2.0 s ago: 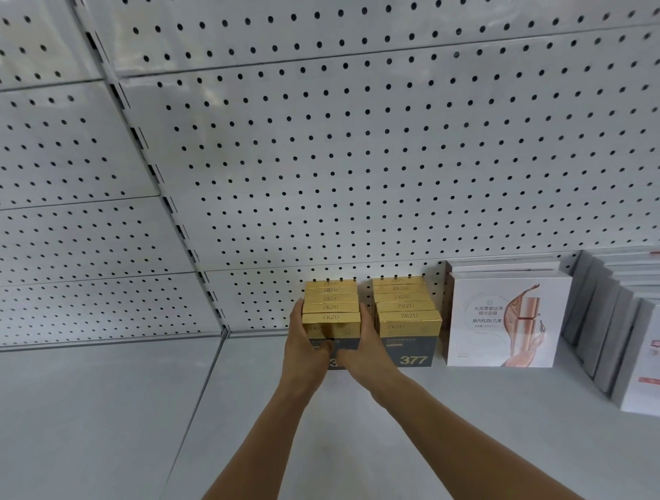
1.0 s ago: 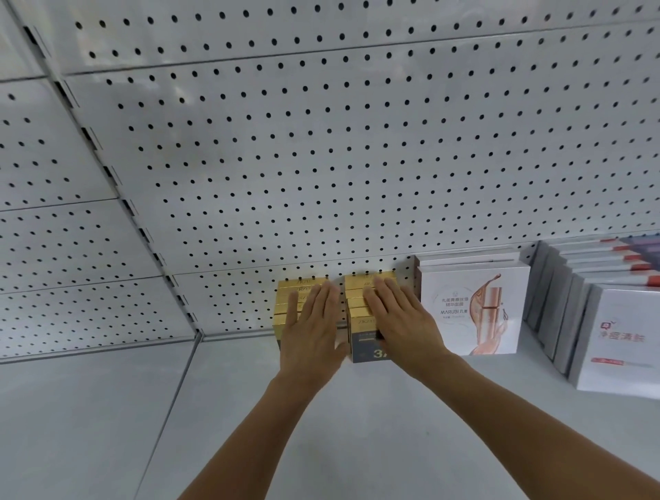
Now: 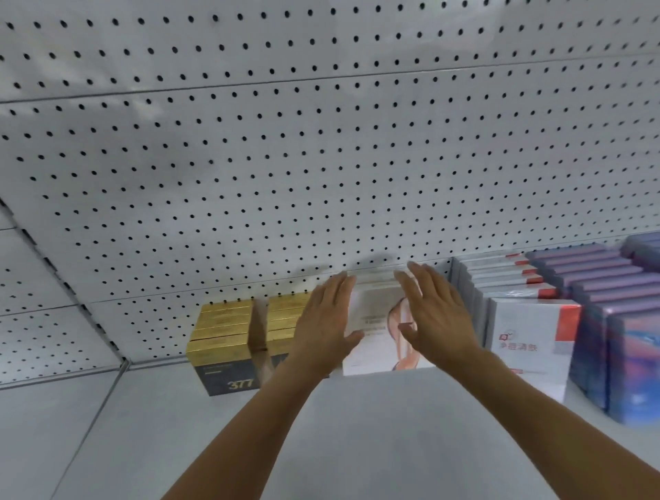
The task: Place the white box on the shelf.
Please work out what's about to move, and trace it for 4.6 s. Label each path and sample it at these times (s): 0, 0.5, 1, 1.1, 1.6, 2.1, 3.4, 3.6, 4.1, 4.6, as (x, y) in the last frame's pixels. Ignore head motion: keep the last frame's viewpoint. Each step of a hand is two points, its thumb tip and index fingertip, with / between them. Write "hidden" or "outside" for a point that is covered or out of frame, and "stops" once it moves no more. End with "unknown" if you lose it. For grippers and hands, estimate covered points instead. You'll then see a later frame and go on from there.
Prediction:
stack of white boxes with serum picture: (382, 325) (392, 324) (391, 308) stops
stack of small white boxes with red corners: (518, 328) (518, 328) (518, 328) (518, 328) (518, 328) (502, 331) (498, 314) (497, 307) (501, 306) (509, 304)
left hand: (366, 322)/(350, 265) (367, 341)/(363, 291) (358, 327)/(355, 280) (356, 326)/(354, 280) (396, 315)/(377, 274) (533, 334)/(489, 259) (530, 325)/(490, 285) (519, 322)/(481, 275) (516, 334)/(487, 273) (543, 314)/(481, 266)
right hand: (397, 326)/(400, 270) (418, 321)/(410, 280) (429, 307)/(417, 274) (432, 314)/(420, 279) (482, 341)/(477, 293) (543, 335)/(547, 278) (530, 324)/(525, 263) (532, 311)/(530, 247) (530, 303)/(516, 264) (538, 240)/(516, 263)

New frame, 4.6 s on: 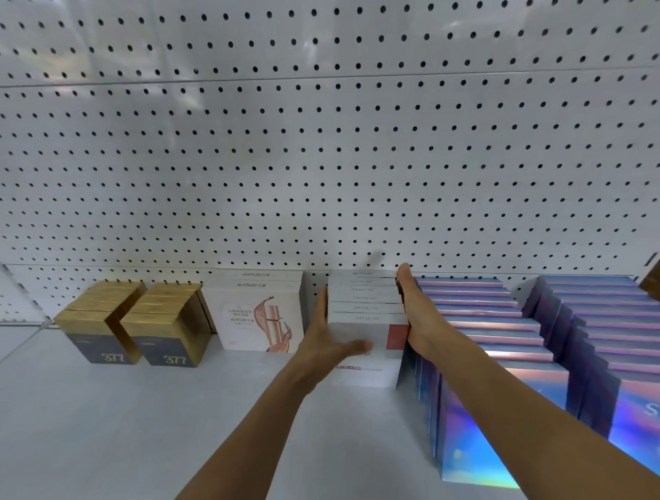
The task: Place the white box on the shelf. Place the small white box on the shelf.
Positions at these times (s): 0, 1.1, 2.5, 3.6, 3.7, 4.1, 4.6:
stack of shiny blue SYRINX boxes: (489, 371) (489, 371) (480, 360) (478, 346) (483, 346) (475, 346) (491, 347)
left hand: (375, 343)/(340, 284) (364, 332)/(363, 282) (493, 409)/(476, 315) (479, 395)/(441, 329) (501, 369)/(432, 302) (439, 293)/(453, 302) (471, 301)/(449, 287)
right hand: (395, 265)/(377, 286) (459, 375)/(458, 330) (495, 381)/(543, 300) (509, 394)/(524, 327) (506, 356)/(529, 305) (544, 292)/(515, 312) (522, 307)/(510, 302)

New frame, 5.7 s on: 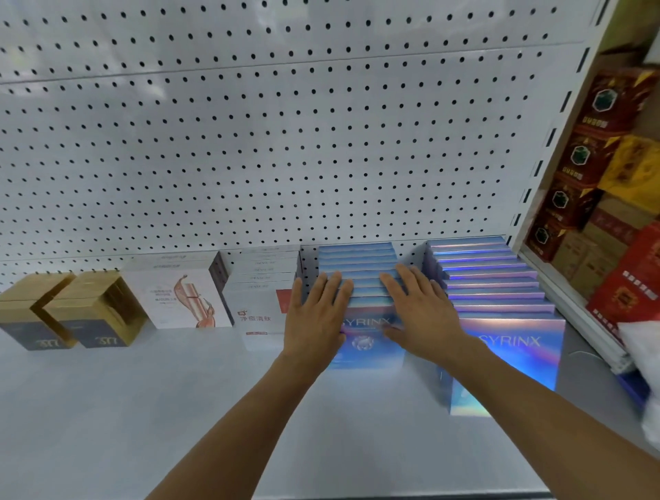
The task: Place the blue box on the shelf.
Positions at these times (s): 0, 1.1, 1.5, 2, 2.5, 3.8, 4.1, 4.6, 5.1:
stack of shiny blue SYRINX boxes: (497, 320) (495, 315) (501, 308) (499, 307) (508, 306) (489, 306) (486, 307) stops
left hand: (338, 340)/(341, 286) (483, 367)/(489, 306) (514, 334)/(462, 276) (454, 261)/(474, 265) (473, 260)/(460, 255) (490, 349)/(457, 293) (490, 348)/(457, 295) (496, 347)/(455, 293) (491, 350)/(459, 300)
right hand: (380, 324)/(385, 272) (519, 358)/(521, 297) (567, 268)/(520, 274) (554, 247)/(507, 256) (569, 239)/(539, 252) (544, 250)/(505, 261) (536, 253)/(502, 265) (549, 255)/(506, 263) (546, 266)/(498, 277)

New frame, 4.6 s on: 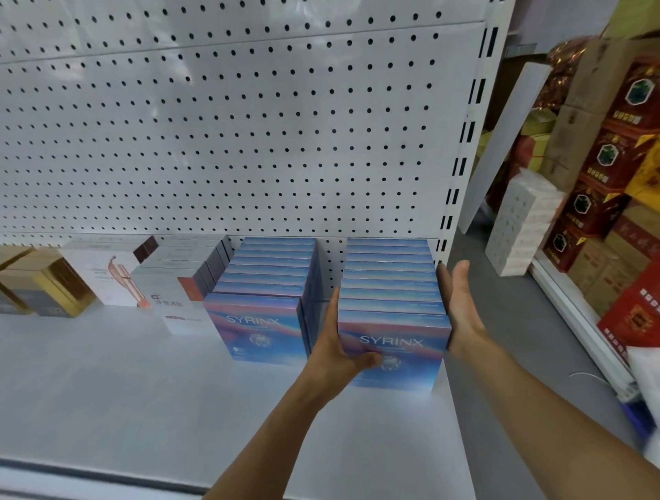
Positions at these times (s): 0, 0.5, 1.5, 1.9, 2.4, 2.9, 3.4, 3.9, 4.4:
left hand: (383, 357)/(356, 296) (376, 359)/(354, 304) (333, 258)/(358, 273) (381, 338)/(361, 276) (350, 371)/(356, 303) (350, 378)/(353, 302) (274, 360)/(268, 290) (246, 343)/(256, 286) (260, 349)/(260, 285)
right hand: (460, 264)/(420, 269) (454, 275)/(414, 283) (452, 285)/(412, 284) (400, 342)/(414, 284) (412, 369)/(412, 301) (408, 371)/(413, 303) (355, 361)/(369, 300) (302, 329)/(298, 283) (363, 367)/(366, 290)

